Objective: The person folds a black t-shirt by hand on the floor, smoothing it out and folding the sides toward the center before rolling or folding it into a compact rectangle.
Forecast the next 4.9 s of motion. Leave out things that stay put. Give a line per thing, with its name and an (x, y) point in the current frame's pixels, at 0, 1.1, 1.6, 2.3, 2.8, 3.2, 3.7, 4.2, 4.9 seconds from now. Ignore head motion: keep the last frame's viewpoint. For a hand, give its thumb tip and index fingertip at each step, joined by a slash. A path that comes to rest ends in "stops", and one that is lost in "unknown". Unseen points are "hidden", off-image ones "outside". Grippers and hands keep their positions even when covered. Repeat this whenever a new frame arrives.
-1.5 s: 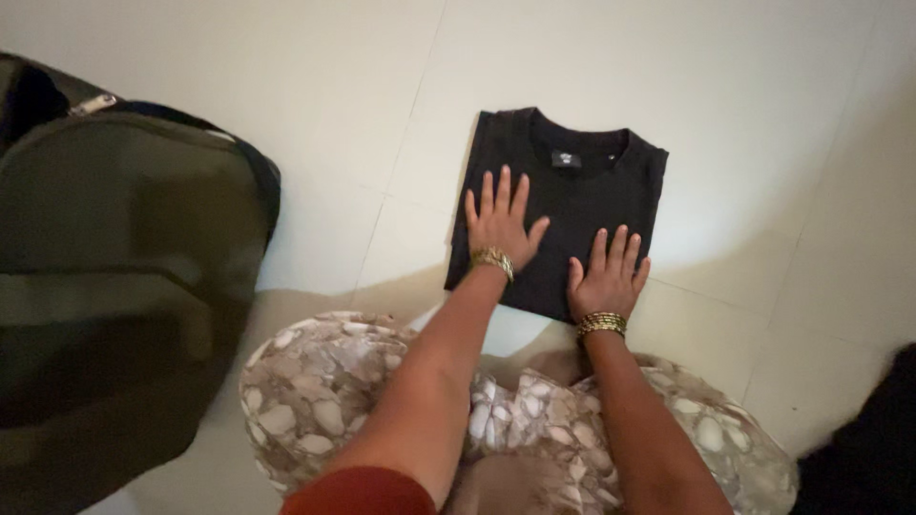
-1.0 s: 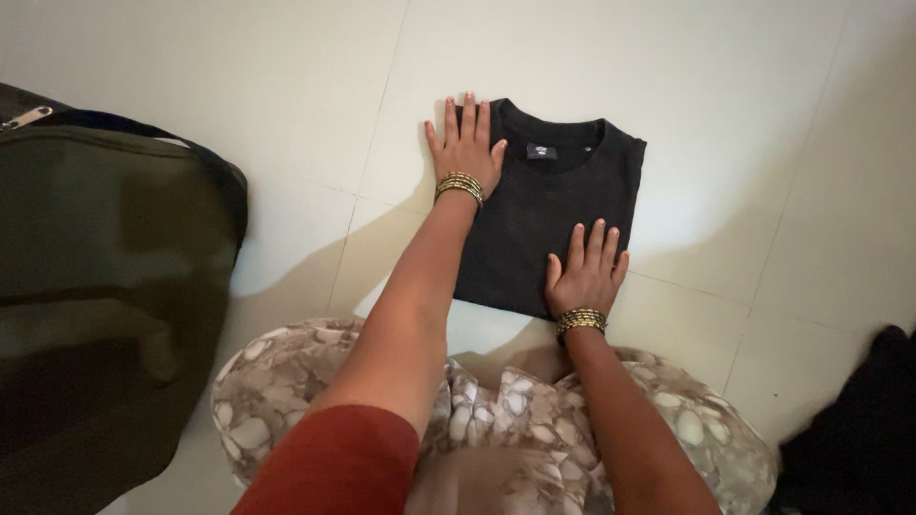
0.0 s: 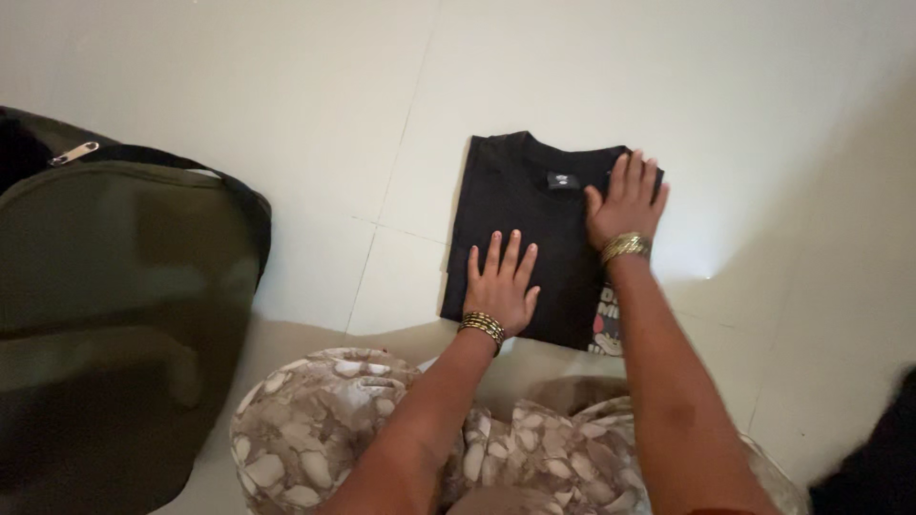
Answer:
black t-shirt: (551, 239) (551, 239) (551, 239) (551, 239) (551, 239) (551, 239) (551, 239) (551, 239) (586, 252)
left hand: (535, 291)/(531, 245) (535, 283)/(528, 238) (538, 283)/(529, 237) (536, 288)/(526, 245) (537, 284)/(530, 236) (537, 282)/(527, 234) (551, 313)/(547, 267) (507, 273)/(468, 235) (539, 280)/(534, 266)
right hand: (590, 188)/(626, 156) (554, 192)/(557, 181) (559, 189)/(556, 186) (521, 231)/(547, 197) (612, 185)/(645, 151) (556, 269)/(584, 235) (563, 289)/(575, 268) (594, 283)/(635, 260) (500, 254)/(534, 230)

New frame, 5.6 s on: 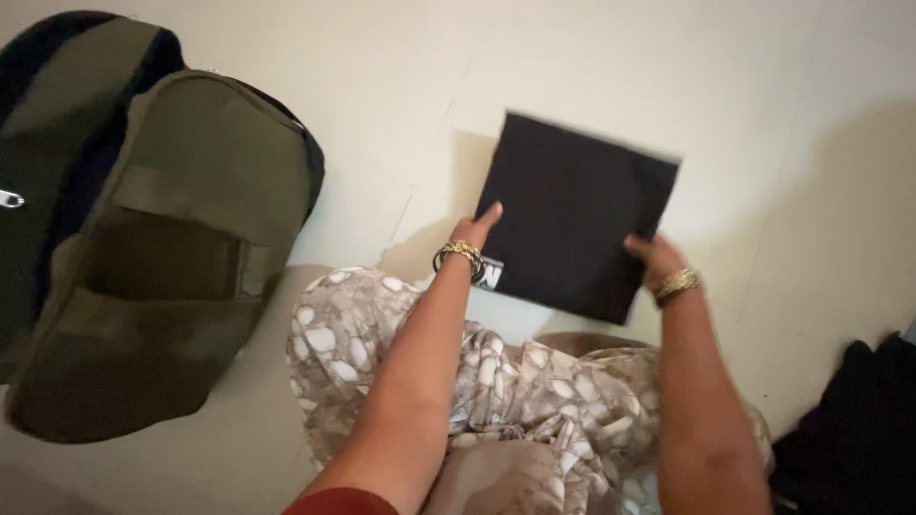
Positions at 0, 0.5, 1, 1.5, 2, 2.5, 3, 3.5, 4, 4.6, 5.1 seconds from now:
left hand: (499, 211)/(483, 228) (507, 228)/(502, 196) (526, 238)/(514, 200) (524, 239)/(514, 202) (529, 239)/(517, 201) (536, 243)/(527, 208) (521, 242)/(498, 204) (534, 271)/(519, 229) (549, 250)/(549, 212) (555, 204)/(547, 164) (535, 235)/(531, 196)
right hand: (625, 237)/(625, 217) (580, 229)/(596, 214) (586, 177)/(607, 150) (507, 217)/(509, 185) (493, 176)/(509, 141) (570, 236)/(605, 216) (608, 259)/(638, 247) (546, 269)/(562, 240) (556, 261)/(577, 235) stops

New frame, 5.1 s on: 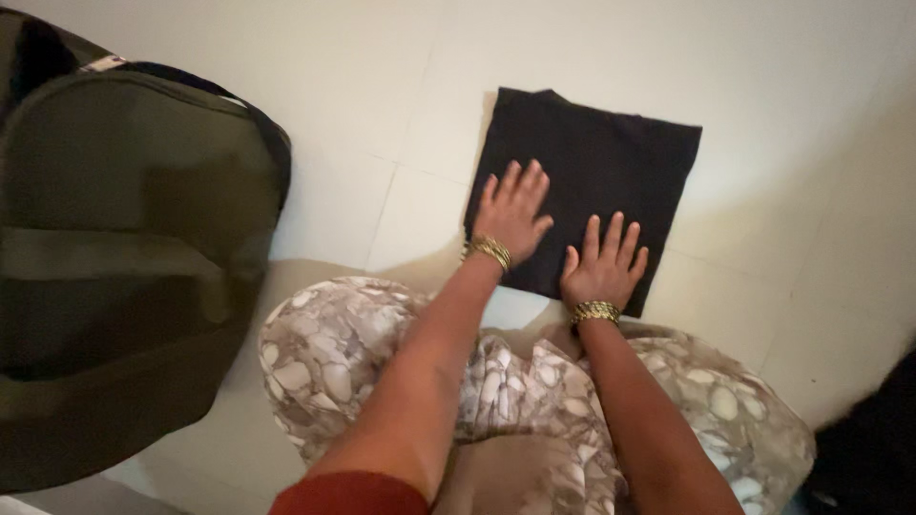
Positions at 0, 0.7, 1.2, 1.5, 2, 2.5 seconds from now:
left hand: (549, 222)/(544, 176) (534, 213)/(522, 168) (532, 214)/(522, 169) (531, 216)/(521, 170) (531, 209)/(518, 168) (516, 231)/(474, 198)
right hand: (571, 250)/(596, 218) (548, 236)/(563, 200) (611, 151)/(642, 121) (546, 248)/(556, 207) (625, 195)/(658, 165) (536, 265)/(571, 239)

